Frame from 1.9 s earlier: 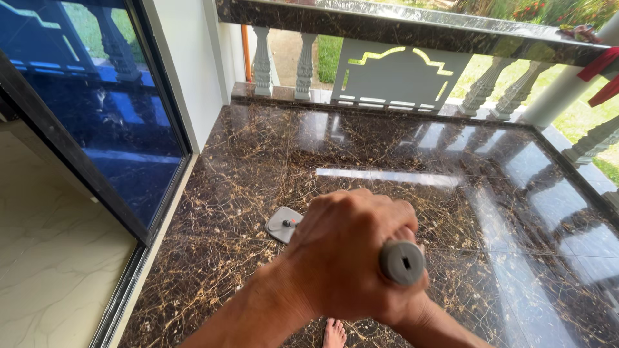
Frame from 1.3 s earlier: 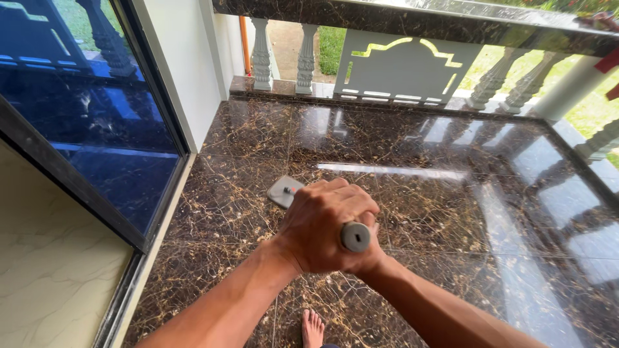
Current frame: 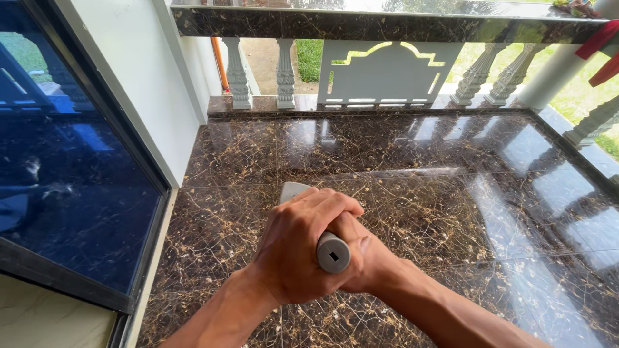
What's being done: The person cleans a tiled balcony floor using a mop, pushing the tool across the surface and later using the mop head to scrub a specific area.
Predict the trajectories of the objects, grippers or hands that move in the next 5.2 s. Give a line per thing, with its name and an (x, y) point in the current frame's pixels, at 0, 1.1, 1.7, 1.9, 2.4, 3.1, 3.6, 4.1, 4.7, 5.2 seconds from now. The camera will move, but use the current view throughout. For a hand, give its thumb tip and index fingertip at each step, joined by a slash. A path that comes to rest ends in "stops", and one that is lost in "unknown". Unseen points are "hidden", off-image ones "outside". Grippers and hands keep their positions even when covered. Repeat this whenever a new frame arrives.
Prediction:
grey flat mop with long handle: (333, 254) (329, 218) (333, 193) (341, 190) (369, 154) (349, 159) (367, 186) (373, 192) (328, 192) (336, 239)
left hand: (357, 245)/(354, 217) (337, 202)/(342, 194) (340, 180)/(342, 178) (347, 175)/(349, 171) (385, 141)/(382, 131) (361, 150)/(359, 142) (371, 175)/(366, 170) (378, 179)/(375, 167) (336, 178)/(339, 174) (332, 234)/(332, 228)
right hand: (307, 257)/(307, 231) (311, 219)/(310, 204) (314, 194)/(313, 183) (316, 188)/(317, 175) (339, 172)/(343, 152) (323, 167)/(324, 157) (339, 171)/(332, 156) (339, 159)/(331, 155) (311, 198)/(311, 182) (298, 234)/(298, 218)

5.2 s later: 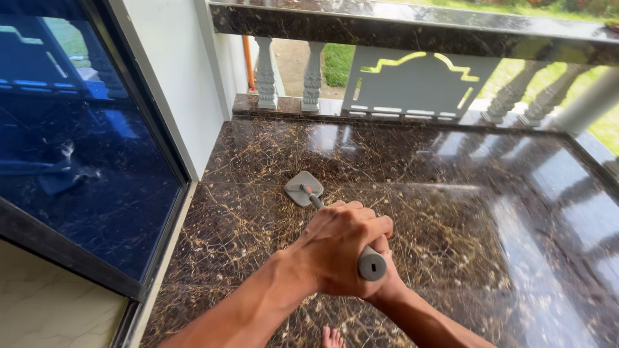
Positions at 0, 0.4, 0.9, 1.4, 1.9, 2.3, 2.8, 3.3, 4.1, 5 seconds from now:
grey flat mop with long handle: (371, 265) outside outside outside outside outside outside (200, 313) outside outside
left hand: (369, 261)/(369, 253) outside outside outside unknown
right hand: (330, 254)/(331, 237) (336, 321)/(337, 297) (257, 338)/(267, 314) outside outside outside outside (200, 301)/(202, 287) outside outside

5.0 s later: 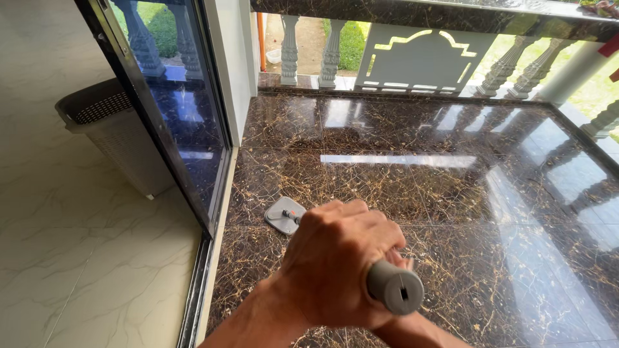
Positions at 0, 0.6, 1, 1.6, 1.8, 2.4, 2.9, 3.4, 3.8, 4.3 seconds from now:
grey flat mop with long handle: (397, 289) (321, 193) (304, 186) (307, 215) (322, 234) (327, 261) (307, 216) (286, 166) (289, 189) (320, 213)
left hand: (404, 268)/(386, 257) (329, 175)/(325, 176) (309, 174)/(311, 168) (307, 199)/(302, 197) (320, 217)/(310, 215) (341, 229)/(333, 228) (313, 189)/(305, 196) (290, 149)/(293, 153) (289, 173)/(291, 172) (312, 201)/(300, 206)
right hand: (344, 254)/(342, 240) (301, 190)/(303, 184) (292, 190)/(292, 182) (280, 217)/(283, 202) (282, 233)/(286, 211) (282, 259)/(283, 241) (285, 209)/(279, 202) (276, 170)/(274, 164) (274, 195)/(277, 177) (274, 228)/(281, 208)

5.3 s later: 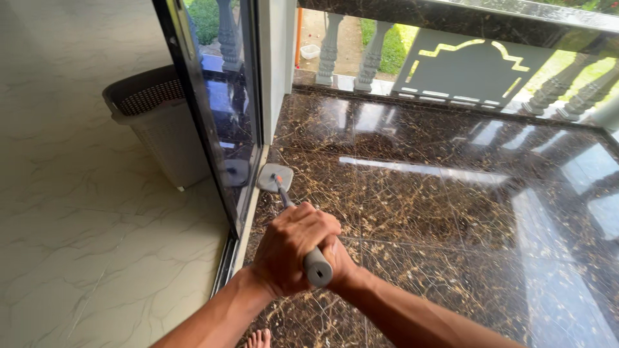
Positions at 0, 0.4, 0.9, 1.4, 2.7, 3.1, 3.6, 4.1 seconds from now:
grey flat mop with long handle: (318, 270) (297, 218) (328, 265) (397, 329) (385, 297) (363, 303) (338, 235) (402, 229)
left hand: (330, 238)/(326, 241) (305, 200)/(307, 200) (338, 251)/(328, 247) (454, 338)/(445, 313) (421, 316)/(394, 304) (386, 282)/(384, 281) (349, 230)/(352, 230) (419, 245)/(397, 240)
right hand: (297, 242)/(297, 243) (285, 217)/(283, 212) (294, 255)/(297, 247) (338, 304)/(336, 297) (318, 285)/(320, 282) (312, 278)/(314, 277) (310, 235)/(314, 219) (346, 232)/(341, 230)

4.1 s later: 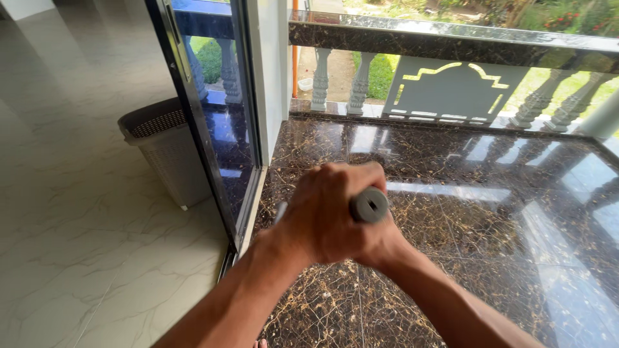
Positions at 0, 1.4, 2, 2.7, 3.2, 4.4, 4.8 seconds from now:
grey flat mop with long handle: (369, 206) (316, 213) (315, 259) (342, 335) outside outside outside
left hand: (378, 210)/(363, 211) (331, 214)/(326, 210) (333, 259)/(327, 252) (360, 337)/(347, 323) outside/(340, 338) outside/(331, 346) outside
right hand: (328, 216)/(323, 214) (293, 221)/(298, 215) (288, 255)/(292, 250) (305, 310)/(305, 307) (296, 345)/(297, 339) (304, 329)/(304, 318) outside/(307, 344)

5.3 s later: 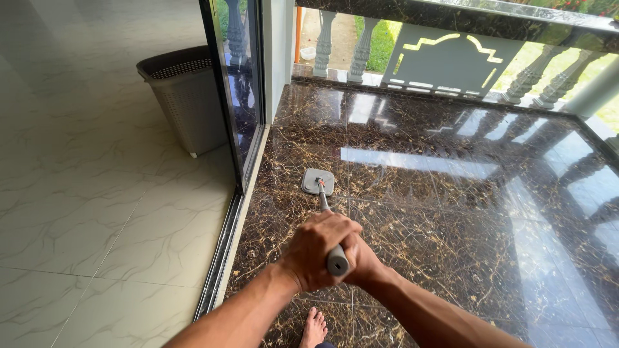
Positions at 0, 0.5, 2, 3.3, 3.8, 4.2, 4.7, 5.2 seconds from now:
grey flat mop with long handle: (337, 262) (422, 236) (432, 189) (548, 271) (514, 238) (466, 208) (463, 195) (526, 212)
left hand: (353, 245)/(353, 236) (435, 227)/(419, 221) (448, 175)/(449, 173) (610, 278)/(593, 263) (569, 229)/(537, 228) (486, 196)/(480, 200) (479, 185)/(474, 189) (571, 197)/(551, 204)
right hand: (319, 257)/(320, 250) (369, 241)/(371, 236) (408, 191)/(408, 184) (451, 250)/(450, 245) (435, 243)/(435, 243) (431, 199)/(433, 201) (434, 185)/(434, 183) (477, 208)/(474, 203)

